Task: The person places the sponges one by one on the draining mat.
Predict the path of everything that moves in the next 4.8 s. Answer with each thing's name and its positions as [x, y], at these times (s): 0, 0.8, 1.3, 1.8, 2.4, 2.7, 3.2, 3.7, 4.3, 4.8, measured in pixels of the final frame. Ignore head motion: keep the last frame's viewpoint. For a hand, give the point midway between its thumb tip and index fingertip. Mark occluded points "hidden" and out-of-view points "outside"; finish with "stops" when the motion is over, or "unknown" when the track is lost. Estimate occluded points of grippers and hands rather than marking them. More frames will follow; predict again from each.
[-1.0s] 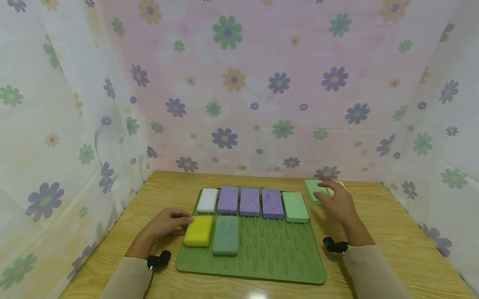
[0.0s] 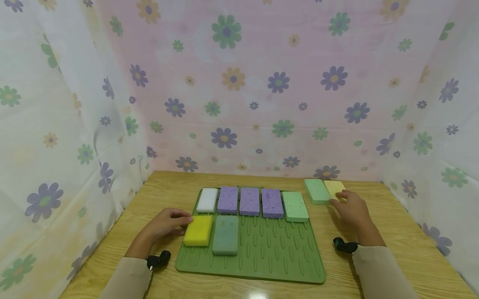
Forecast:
pale yellow sponge: [336, 189] [340, 195] [341, 205] [343, 208] [343, 208] [341, 205] [335, 200] [325, 198] [310, 203] [296, 210]
right hand: [338, 198] [342, 207] [348, 209] [350, 212] [351, 209] [347, 206] [341, 201] [331, 200] [316, 205] [302, 212]

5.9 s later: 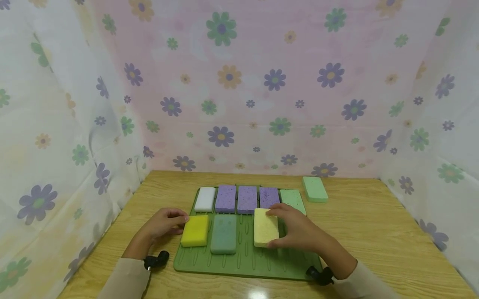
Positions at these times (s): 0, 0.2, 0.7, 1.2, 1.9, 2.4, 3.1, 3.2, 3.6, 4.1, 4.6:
pale yellow sponge: [266, 228] [262, 229] [255, 231] [252, 235] stops
right hand: [270, 230] [266, 231] [259, 233] [255, 237] [253, 237] [253, 237] [254, 236] [254, 235] [256, 231] [263, 222] [270, 213]

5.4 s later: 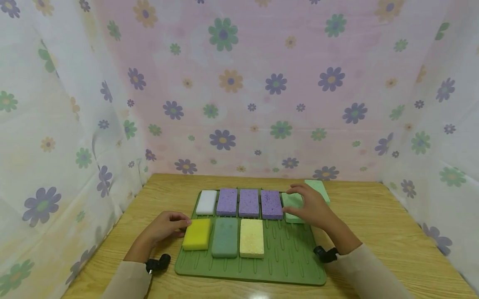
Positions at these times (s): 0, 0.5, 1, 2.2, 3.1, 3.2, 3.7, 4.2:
right hand: [289, 202] [301, 196] [308, 192] [317, 196] [321, 203] stops

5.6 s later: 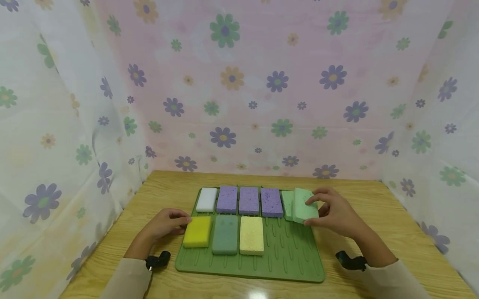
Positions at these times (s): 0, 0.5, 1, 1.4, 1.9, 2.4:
light green sponge: [305, 206] [294, 220] [285, 232] [280, 238] stops
right hand: [311, 216] [300, 231] [292, 242] [288, 248] stops

